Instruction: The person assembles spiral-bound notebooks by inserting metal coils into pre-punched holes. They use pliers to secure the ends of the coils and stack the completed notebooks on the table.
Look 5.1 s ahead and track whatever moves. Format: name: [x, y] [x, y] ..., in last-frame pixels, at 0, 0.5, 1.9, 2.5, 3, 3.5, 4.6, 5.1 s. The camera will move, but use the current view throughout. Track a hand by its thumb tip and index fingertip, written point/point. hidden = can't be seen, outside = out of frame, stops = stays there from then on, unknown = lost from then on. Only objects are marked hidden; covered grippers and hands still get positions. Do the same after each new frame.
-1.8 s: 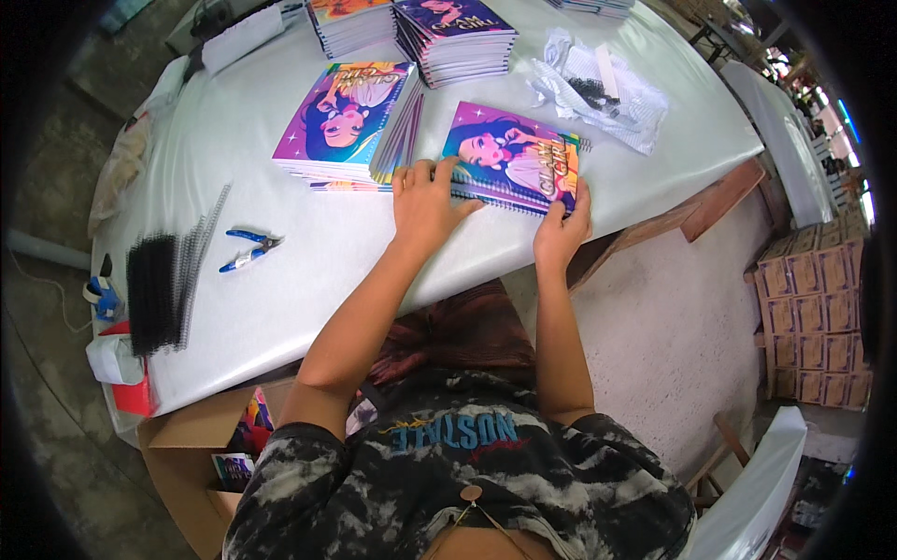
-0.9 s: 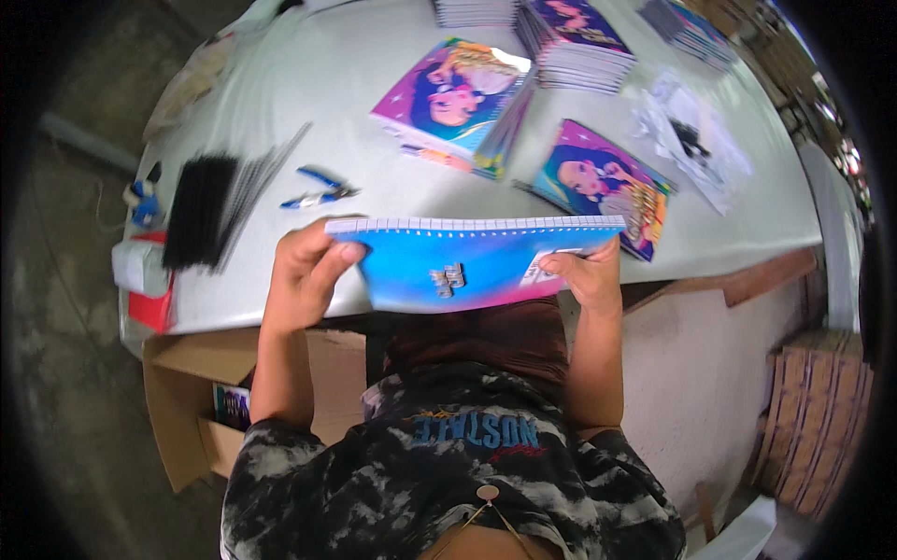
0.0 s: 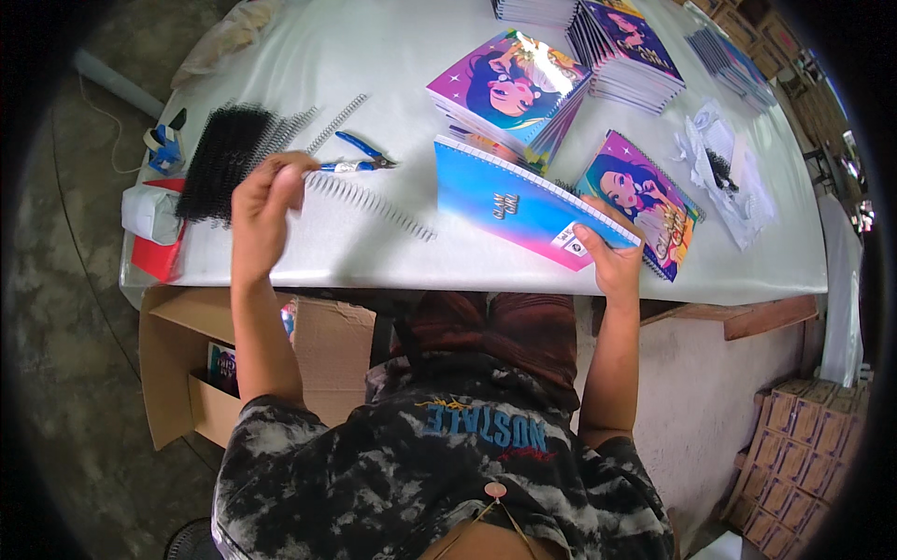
purple Glam Girl notebook: [526, 207] [527, 206] [507, 231] [503, 240] [491, 271] [494, 277] [456, 227] [461, 203]
black spiral coil: [367, 203] [430, 149] [439, 168] [402, 138] [411, 200] [433, 222] [445, 195] [470, 183]
left hand: [302, 168]/[317, 161] [422, 154]/[415, 167] [429, 170]/[440, 142] [448, 265]/[442, 180] [439, 279]/[403, 169] [454, 295]/[393, 179] [498, 339]/[508, 271] [518, 337]/[535, 247]
right hand: [578, 229]/[582, 199] [575, 232]/[580, 201] [552, 260]/[547, 230] [535, 264]/[536, 233] [522, 289]/[520, 256] [512, 285]/[509, 255] [497, 266]/[500, 231] [493, 268]/[500, 228]

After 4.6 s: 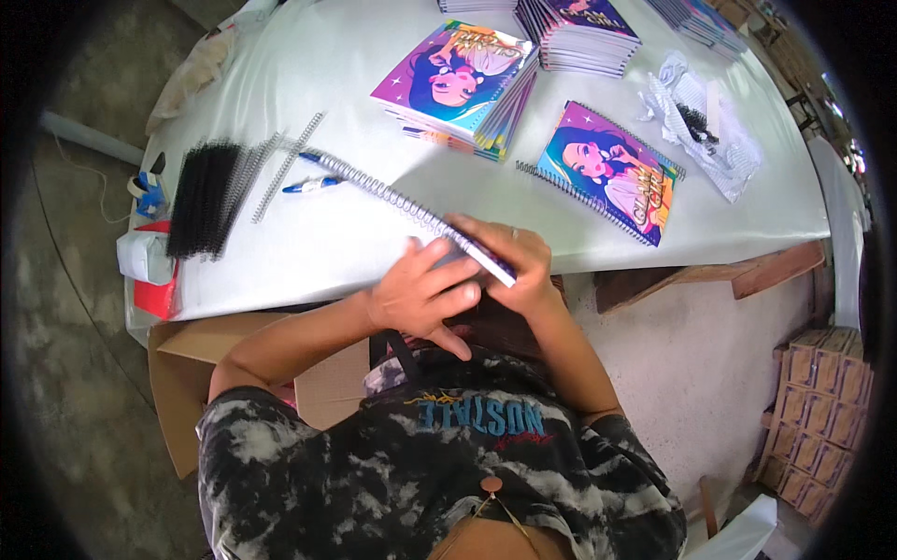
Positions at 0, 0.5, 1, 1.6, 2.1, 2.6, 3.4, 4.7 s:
purple Glam Girl notebook: [404, 213] [406, 190] [552, 270] [611, 235] [624, 159] [621, 150] [605, 147] [605, 147]
purple Glam Girl notebook: [454, 73] [454, 73] [454, 73] [454, 73] [454, 73] [454, 73] [469, 228] [494, 174]
black spiral coil: [373, 186] [400, 168] [580, 190] [627, 176] [644, 126] [641, 118] [625, 115] [625, 115]
black spiral coil: [287, 167] [287, 167] [287, 167] [287, 167] [287, 167] [287, 167] [287, 167] [326, 204]
left hand: [475, 317]/[465, 248] [497, 313]/[494, 219] [499, 192]/[510, 181] [563, 149]/[556, 127] [578, 182]/[547, 118] [566, 183]/[560, 125] [345, 198]/[352, 186] [366, 111]/[364, 155]
right hand: [460, 245]/[454, 209] [457, 247]/[454, 206] [549, 209]/[546, 182] [593, 170]/[603, 151] [661, 156]/[689, 147] [658, 193]/[668, 187] [531, 227]/[533, 197] [538, 195]/[535, 169]

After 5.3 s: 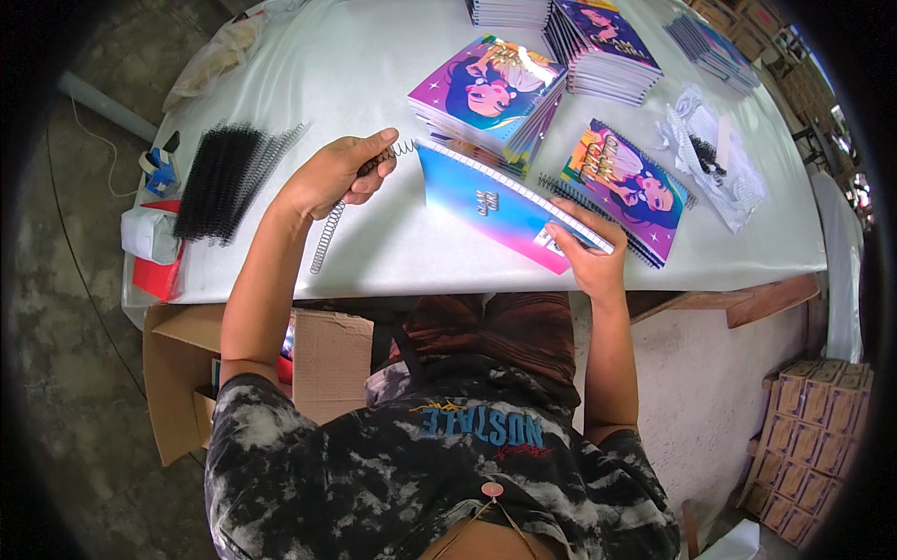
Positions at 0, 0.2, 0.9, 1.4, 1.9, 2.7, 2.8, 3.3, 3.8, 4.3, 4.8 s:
purple Glam Girl notebook: [506, 204] [505, 206] [502, 211] [495, 227] [488, 228] [461, 244] [475, 269] [467, 257] [453, 278] [462, 245] [450, 234]
black spiral coil: [338, 210] [342, 199] [363, 166] [315, 129] [402, 174] [333, 172] [350, 186] [351, 177] [373, 218] [362, 193] [368, 170]
left hand: [393, 127]/[378, 174] [401, 132]/[389, 152] [412, 141]/[421, 145] [389, 187]/[404, 162] [397, 179]/[408, 155] [432, 290]/[407, 199] [425, 285]/[387, 191] [427, 307]/[392, 215] [425, 290]/[340, 184] [444, 268]/[416, 189] [459, 275]/[408, 169]
right hand: [552, 228]/[551, 201] [551, 230]/[548, 204] [552, 235]/[546, 213] [543, 253]/[534, 224] [542, 256]/[531, 229] [495, 282]/[498, 252] [503, 282]/[505, 254] [495, 282]/[496, 256] [488, 288]/[486, 260] [502, 261]/[499, 232] [506, 253]/[493, 230]

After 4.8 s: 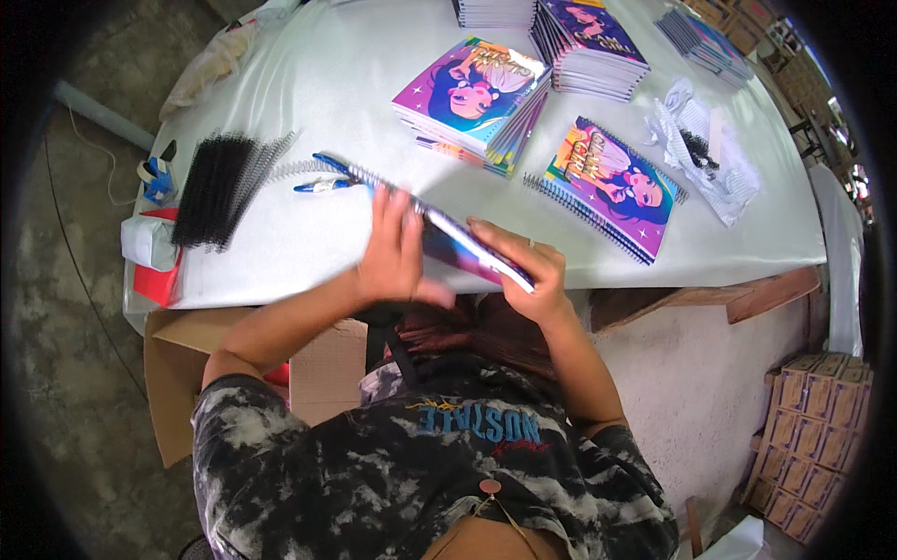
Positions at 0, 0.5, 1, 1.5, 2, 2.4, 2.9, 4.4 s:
purple Glam Girl notebook: [442, 234] [429, 259] [425, 233] [412, 208] [483, 193] [522, 270] [539, 264] [619, 186]
purple Glam Girl notebook: [469, 85] [469, 85] [469, 85] [469, 85] [469, 85] [469, 85] [469, 85] [502, 172]
black spiral coil: [357, 172] [388, 231] [378, 199] [391, 178] [480, 160] [538, 208] [559, 235] [593, 212]
left hand: [447, 274]/[396, 171] [453, 283]/[427, 211] [455, 345]/[444, 251] [477, 323]/[461, 219] [503, 313]/[464, 202] [514, 202]/[523, 197] [529, 225]/[535, 212] [407, 187]/[415, 173]
right hand: [493, 253]/[480, 230] [471, 273]/[459, 247] [469, 259]/[463, 225] [461, 259]/[457, 218] [441, 280]/[478, 186] [532, 220]/[539, 227] [538, 243]/[565, 231] [577, 219]/[619, 181]

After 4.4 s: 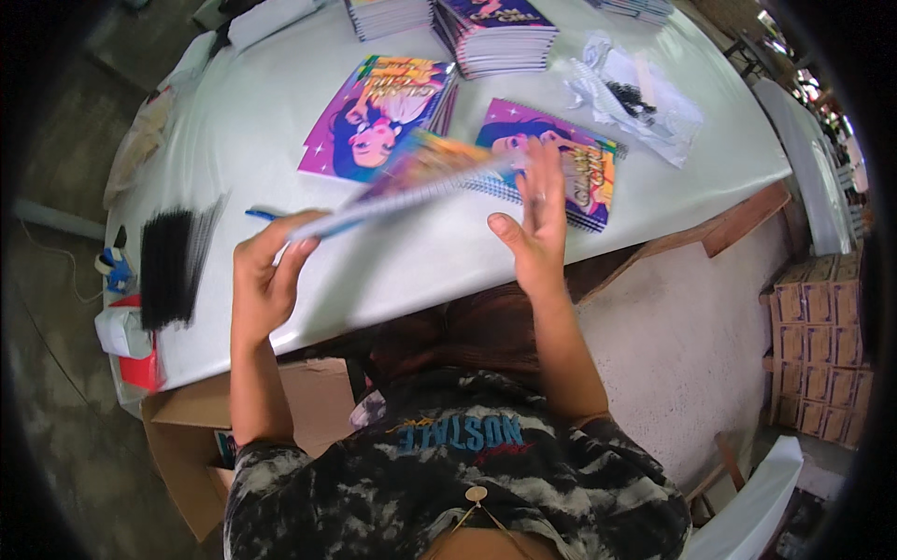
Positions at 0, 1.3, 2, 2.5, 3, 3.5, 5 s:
purple Glam Girl notebook: [413, 185] [402, 216] [420, 215] [417, 217] [419, 225] [415, 242] [378, 295]
black spiral coil: hidden [197, 257] [308, 192] [278, 251] [314, 194] [317, 219] [293, 261]
left hand: [318, 235]/[322, 218] [169, 261]/[175, 247] [307, 187]/[319, 206] [304, 157]/[311, 200] [317, 213]/[316, 179] [312, 233]/[305, 208] [389, 344]/[336, 264]
right hand: [498, 212]/[536, 156] [468, 222]/[460, 194] [480, 219]/[475, 192] [479, 226]/[466, 202] [480, 231]/[471, 212] [469, 251]/[453, 227] [427, 292]/[413, 266]

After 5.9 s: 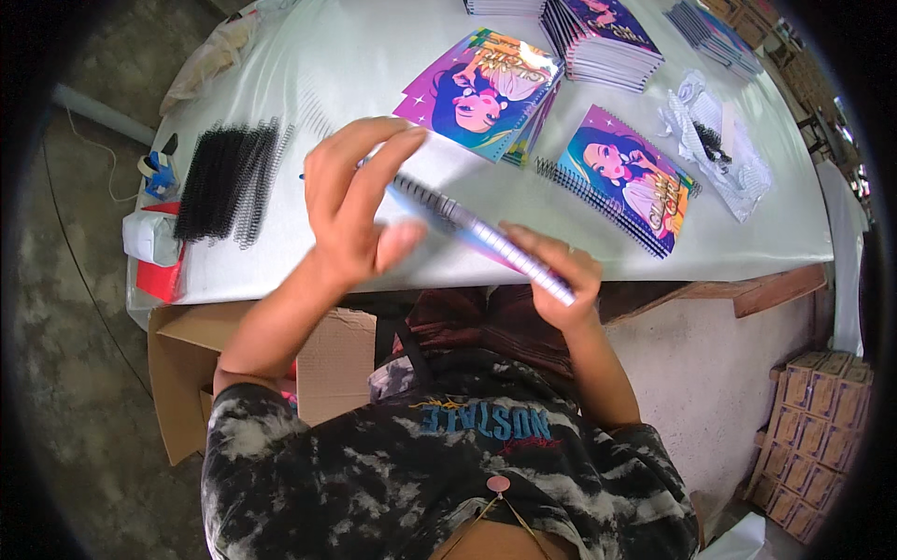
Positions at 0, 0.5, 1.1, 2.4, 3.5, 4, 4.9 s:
purple Glam Girl notebook: [469, 235] [465, 237] [457, 241] [436, 230] [442, 202] [522, 323] [534, 316]
black spiral coil: [399, 182] [417, 196] [382, 178] [398, 195] [428, 148] [562, 257] [559, 283]
left hand: [441, 247]/[414, 156] [415, 183]/[393, 100] [462, 284]/[402, 156] [482, 331]/[467, 270] [510, 353]/[506, 260] [521, 260]/[523, 249] [542, 273]/[549, 264]
right hand: [512, 260]/[506, 236] [504, 256]/[497, 227] [496, 266]/[482, 239] [475, 258]/[469, 224] [488, 261]/[503, 210] [540, 268]/[538, 229] [543, 297]/[550, 271]

